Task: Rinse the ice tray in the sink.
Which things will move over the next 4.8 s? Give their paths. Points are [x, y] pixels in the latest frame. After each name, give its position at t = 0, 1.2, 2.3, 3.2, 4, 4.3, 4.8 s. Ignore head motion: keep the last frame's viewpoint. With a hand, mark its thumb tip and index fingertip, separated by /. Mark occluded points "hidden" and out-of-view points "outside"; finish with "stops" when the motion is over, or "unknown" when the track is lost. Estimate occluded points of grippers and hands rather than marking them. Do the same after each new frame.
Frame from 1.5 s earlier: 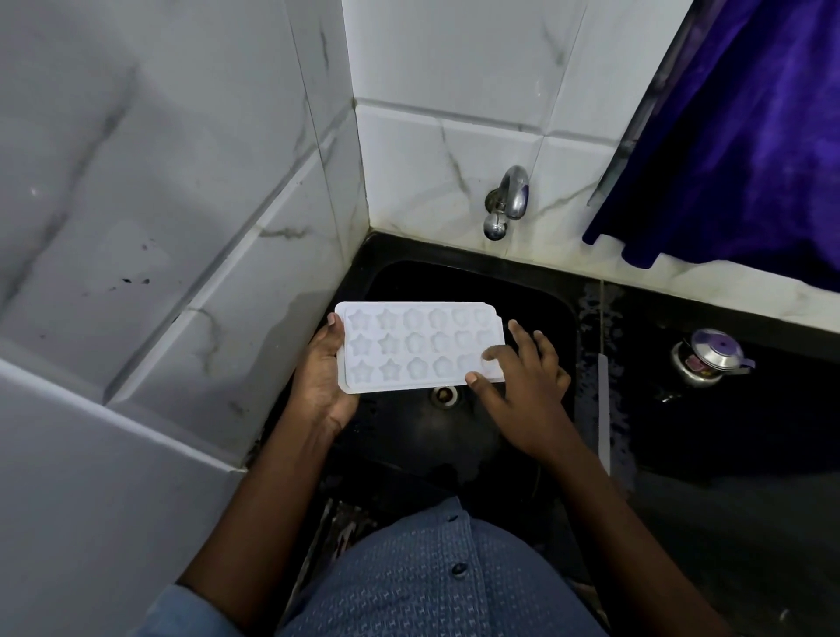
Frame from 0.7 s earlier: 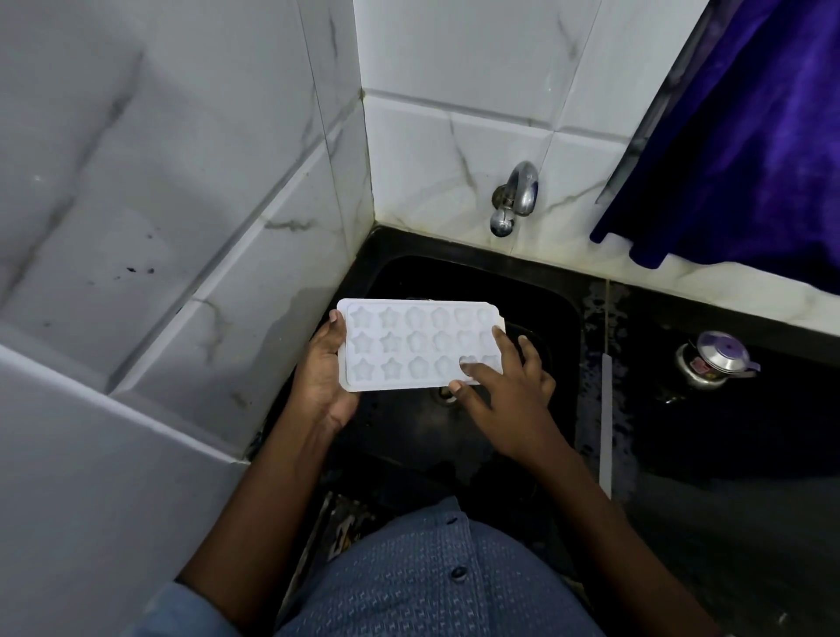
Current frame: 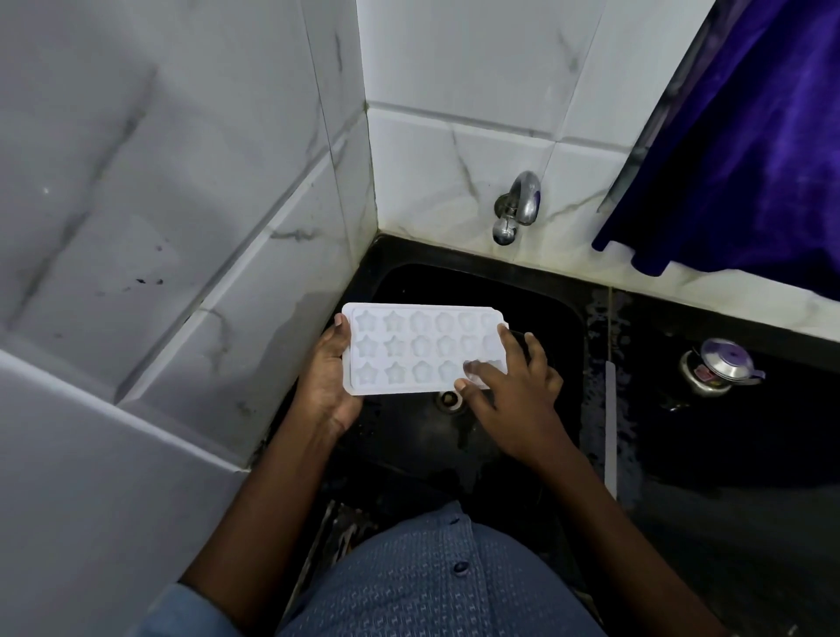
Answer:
right hand: [462, 380]/[461, 369] [437, 397]/[438, 379] [437, 401]/[441, 378] [430, 406]/[435, 383] [430, 405]/[434, 383] [420, 406]/[425, 379] [416, 411]/[416, 382]

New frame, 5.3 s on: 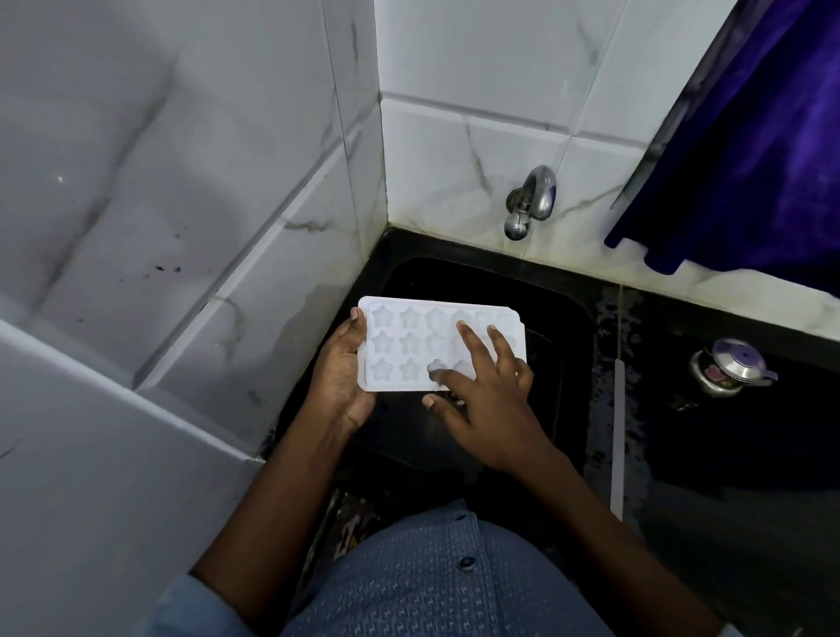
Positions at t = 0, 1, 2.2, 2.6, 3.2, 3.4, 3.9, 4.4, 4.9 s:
left hand: [363, 308]/[399, 315] [366, 299]/[398, 306] [369, 302]/[403, 309] [373, 303]/[404, 312] [371, 304]/[406, 315] [373, 304]/[405, 317] [376, 306]/[406, 318] stops
right hand: [430, 397]/[431, 373] [431, 392]/[434, 363] [436, 386]/[437, 366] [428, 375]/[435, 362] [413, 388]/[413, 366] [404, 393]/[408, 368] [410, 391]/[414, 369] [414, 391]/[417, 368] [419, 392]/[419, 369]

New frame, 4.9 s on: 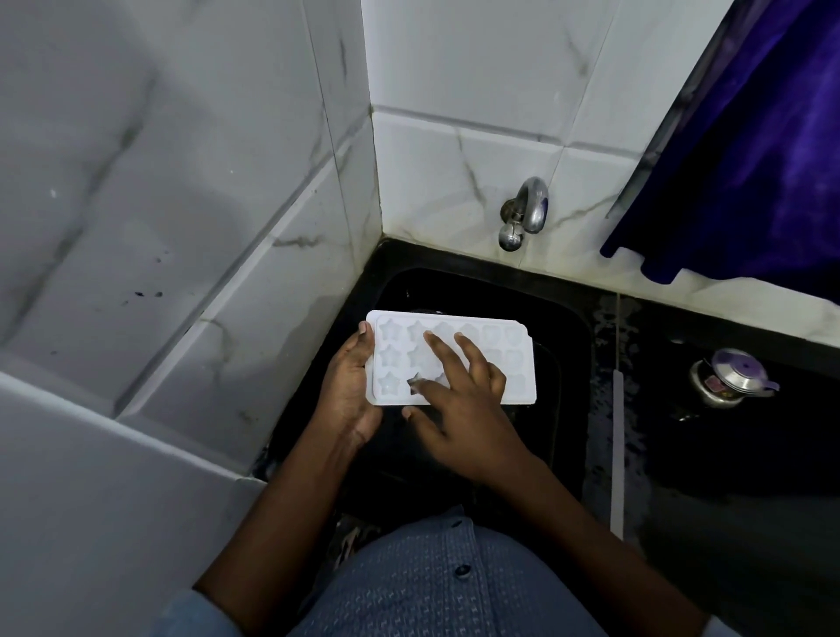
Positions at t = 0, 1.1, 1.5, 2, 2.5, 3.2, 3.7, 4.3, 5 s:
white ice tray: [450, 359] [452, 358] [456, 356] [454, 359] [456, 361] [465, 350] [501, 300] [488, 318] [466, 308]
left hand: [372, 321]/[405, 329] [376, 321]/[406, 330] [376, 319]/[404, 327] [376, 325]/[405, 333] [384, 324]/[410, 333] [392, 311]/[419, 316] [406, 313]/[413, 285] [427, 311]/[432, 295] [393, 298]/[409, 304]
right hand: [410, 412]/[411, 387] [416, 418]/[392, 386] [411, 421]/[391, 384] [411, 420]/[391, 389] [420, 423]/[393, 391] [537, 336]/[545, 362] [572, 315]/[583, 306] [554, 305]/[558, 287] [511, 243]/[523, 240]

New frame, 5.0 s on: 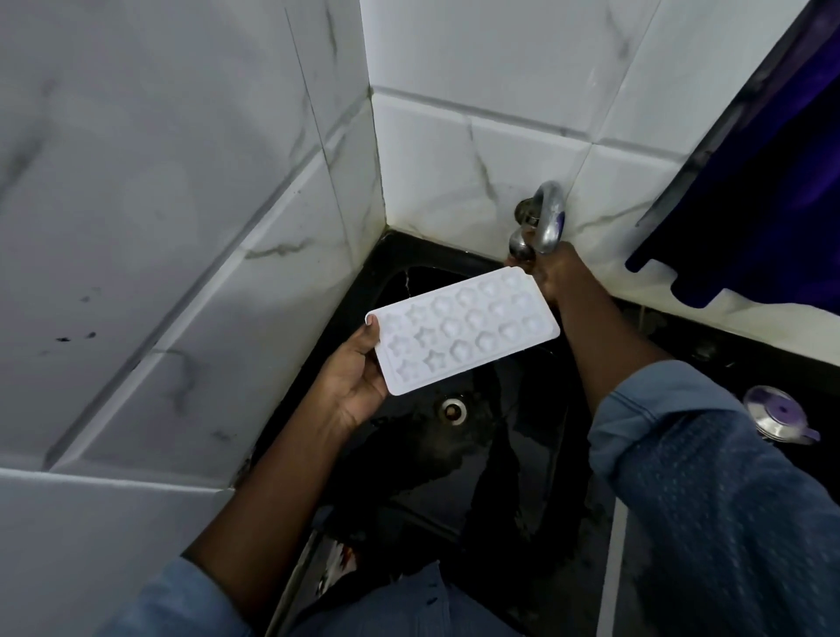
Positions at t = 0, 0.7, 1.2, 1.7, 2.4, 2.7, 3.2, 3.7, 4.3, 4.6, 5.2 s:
white ice tray: [463, 331] [466, 338] [503, 336] [556, 315] [524, 305] [477, 315] [457, 325] [549, 300] [537, 290] [478, 277] [468, 306]
left hand: [381, 317]/[400, 322] [382, 326]/[404, 331] [428, 317]/[447, 322] [477, 308]/[493, 310] [448, 296]/[469, 307] [408, 302]/[425, 307] [387, 311]/[403, 315] [474, 271]/[486, 276] [464, 260]/[479, 268] [403, 254]/[420, 259] [405, 280]/[434, 292]
right hand: [523, 251]/[537, 251] [544, 260]/[528, 286] [573, 291]/[564, 297] [635, 272]/[629, 271] [594, 262]/[593, 262] [541, 280]/[542, 277] [521, 296]/[519, 290] [626, 289]/[624, 282] [615, 283]/[612, 272] [554, 276]/[551, 260] [523, 284]/[531, 280]

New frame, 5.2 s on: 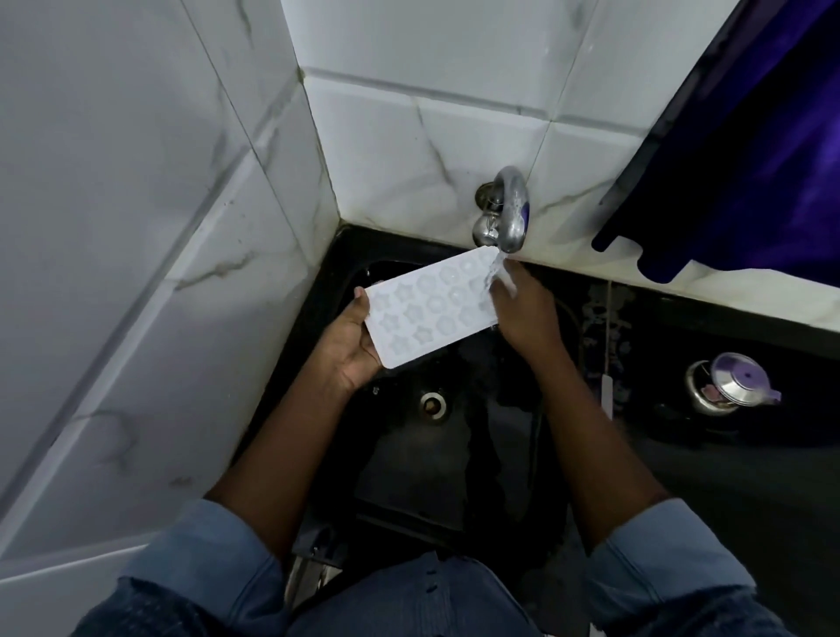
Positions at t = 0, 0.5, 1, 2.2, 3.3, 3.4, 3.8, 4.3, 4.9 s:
white ice tray: [436, 307] [438, 316] [423, 330] [447, 325] [465, 303] [467, 310] [476, 332] [468, 336] [480, 340]
left hand: [365, 287]/[398, 296] [363, 309]/[394, 320] [351, 320]/[379, 327] [417, 301]/[430, 309] [446, 300]/[460, 297] [445, 313]/[460, 302] [457, 330]/[471, 315] [438, 321]/[446, 317] [434, 319]/[444, 316]
right hand: [490, 278]/[498, 271] [386, 368]/[390, 312] [366, 380]/[370, 321] [421, 344]/[436, 325] [477, 278]/[453, 290] [480, 289]/[454, 297] [485, 326]/[468, 326] [495, 373]/[487, 336] [517, 371]/[508, 334]

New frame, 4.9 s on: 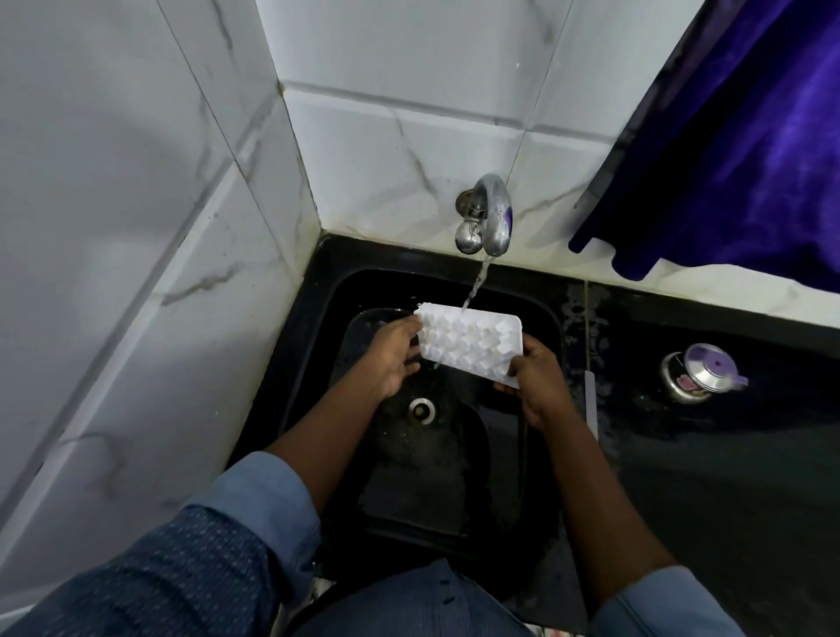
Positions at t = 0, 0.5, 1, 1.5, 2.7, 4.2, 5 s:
white ice tray: [469, 343] [437, 317] [465, 352] [485, 335] [440, 317] [514, 297] [431, 324]
left hand: [423, 324]/[432, 321] [405, 328]/[413, 327] [394, 336]/[397, 337] [397, 335]/[399, 335] [374, 323]/[384, 320] [439, 315]/[440, 297] [375, 348]/[383, 353]
right hand: [506, 371]/[496, 335] [470, 297]/[457, 300] [512, 337]/[498, 344] [541, 328]/[525, 333] [501, 304]/[489, 310] [575, 301]/[563, 301] [480, 322]/[473, 306]

